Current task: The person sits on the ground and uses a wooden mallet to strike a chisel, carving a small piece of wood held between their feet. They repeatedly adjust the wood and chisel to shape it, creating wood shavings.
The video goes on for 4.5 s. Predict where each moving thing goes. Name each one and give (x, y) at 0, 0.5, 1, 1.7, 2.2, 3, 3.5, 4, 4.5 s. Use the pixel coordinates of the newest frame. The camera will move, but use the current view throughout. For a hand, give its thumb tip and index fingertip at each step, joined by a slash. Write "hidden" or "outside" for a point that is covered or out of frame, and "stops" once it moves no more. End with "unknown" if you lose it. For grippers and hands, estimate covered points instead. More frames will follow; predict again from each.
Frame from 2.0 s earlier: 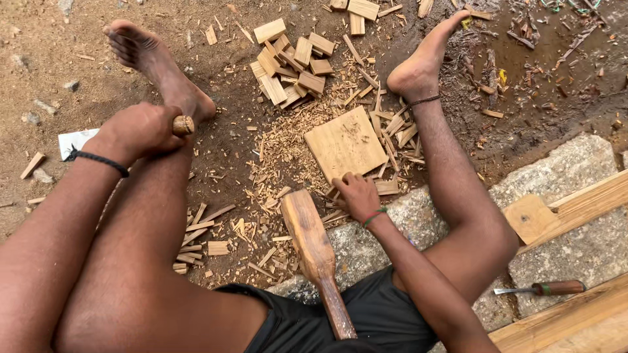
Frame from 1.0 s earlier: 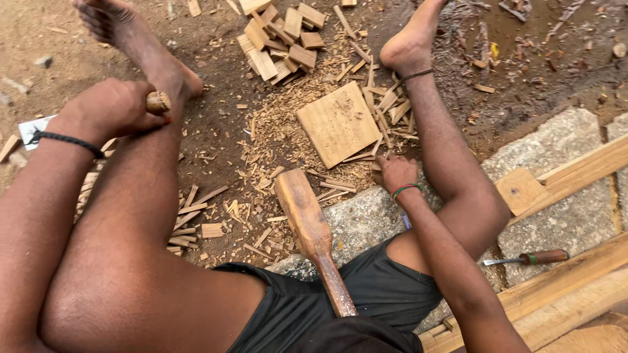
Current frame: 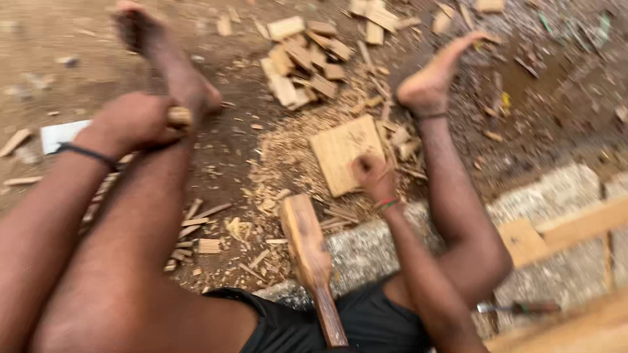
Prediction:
chisel with round wooden handle: (178, 118) (166, 108) (160, 109) (167, 97) (245, 123) (291, 137) (293, 139) (284, 134) (290, 125)
thick rectangular wood block: hidden hidden hidden (513, 279) (459, 244) (574, 248) (416, 117) (355, 104) (347, 121)
thin wood stick: hidden (330, 204) (363, 198) (537, 265) hidden hidden hidden hidden hidden
left hand: (180, 134)/(171, 113) (172, 128)/(151, 109) (168, 131)/(151, 116) (171, 119)/(160, 89) (244, 142)/(235, 122) (287, 156)/(280, 136) (290, 158)/(282, 135) (280, 145)/(274, 129) (289, 138)/(279, 124)
right hand: (350, 159)/(354, 158) (331, 205)/(339, 200) (363, 199)/(355, 199) (534, 253)/(534, 247) (473, 253)/(488, 247) (566, 277)/(554, 254) (417, 141)/(433, 117) (377, 111)/(371, 90) (380, 209)/(391, 194)

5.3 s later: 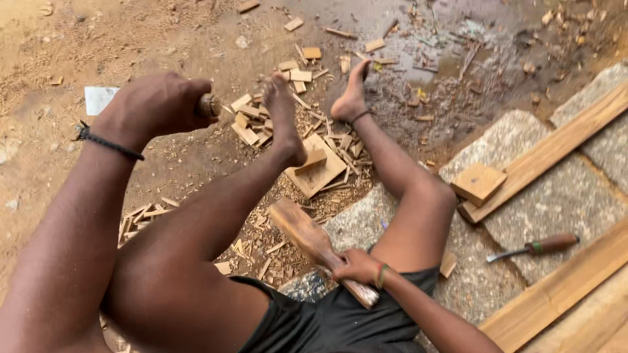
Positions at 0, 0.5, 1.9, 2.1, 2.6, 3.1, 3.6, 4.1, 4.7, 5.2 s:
wooden mallet: (316, 245) (412, 225) (421, 234) (420, 231) (416, 230) (467, 206) (516, 190) (528, 177) (482, 186) (453, 182)
chisel with round wooden handle: (207, 105) (296, 96) (323, 130) (323, 130) (327, 123) (323, 123) (331, 121) (334, 121) (329, 126) (323, 124)
left hand: (214, 107)/(198, 103) (296, 101)/(290, 88) (342, 134)/(333, 130) (342, 132)/(332, 128) (344, 135)/(337, 129) (340, 134)/(340, 124) (347, 132)/(342, 130) (347, 132)/(343, 130) (345, 129)/(335, 130) (343, 127)/(336, 128)
right hand: (335, 275)/(337, 265) (407, 285)/(406, 271) (422, 288)/(422, 281) (421, 287)/(422, 277) (414, 292)/(415, 282) (432, 269)/(438, 259) (443, 228)/(462, 212) (449, 221)/(456, 217) (429, 225)/(437, 224) (423, 228)/(435, 220)

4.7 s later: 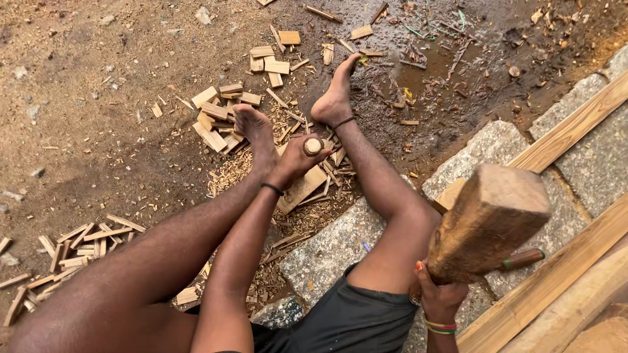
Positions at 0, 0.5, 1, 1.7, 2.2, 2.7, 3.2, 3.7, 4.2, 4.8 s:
wooden mallet: (479, 233) (445, 224) (532, 229) (352, 169) (430, 203) (435, 205) (404, 203) (412, 206) (449, 193) (417, 120)
left hand: (331, 152)/(319, 152) (328, 149)/(320, 149) (334, 150)/(323, 150) (338, 164)/(330, 161) (330, 153)/(322, 148) (330, 149)/(319, 146) (337, 149)/(324, 150) (334, 153)/(321, 153) (335, 153)/(321, 152) (332, 157)/(323, 153)
right hand: (420, 264)/(428, 262) (413, 265)/(426, 255) (452, 230)/(463, 232) (397, 196)/(403, 171) (422, 247)/(437, 232) (422, 246)/(436, 238) (413, 249)/(432, 240) (418, 249)/(435, 241) (424, 235)/(442, 229) (389, 175)/(407, 155)

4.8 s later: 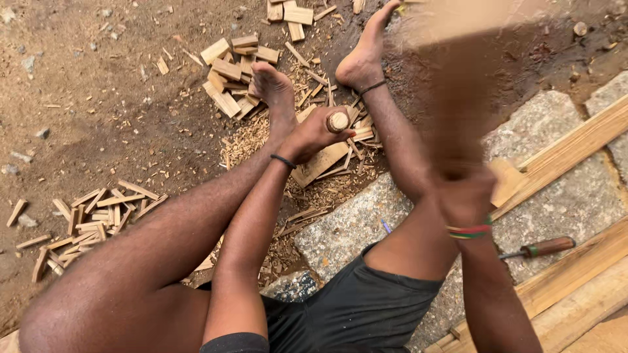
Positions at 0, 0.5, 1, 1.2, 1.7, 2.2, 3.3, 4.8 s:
wooden mallet: (461, 98) (464, 129) (497, 167) (476, 166) (470, 139) (551, 181) (478, 182) (469, 178)
chisel with round wooden handle: (337, 123) (328, 116) (331, 118) (334, 119) (332, 118) (339, 122) (322, 81) (331, 110)
left hand: (355, 134)/(344, 128) (344, 129)/(338, 124) (351, 130)/(340, 129) (355, 132)/(343, 133) (353, 131)/(341, 130) (356, 134)/(342, 131) (358, 90)/(344, 88) (353, 122)/(342, 117)
right hand: (418, 160)/(443, 139) (435, 189)/(463, 174) (446, 212)/(457, 216) (439, 213)/(454, 211) (432, 198)/(457, 188) (514, 163)/(547, 158) (442, 228)/(450, 228) (441, 226)/(449, 226)

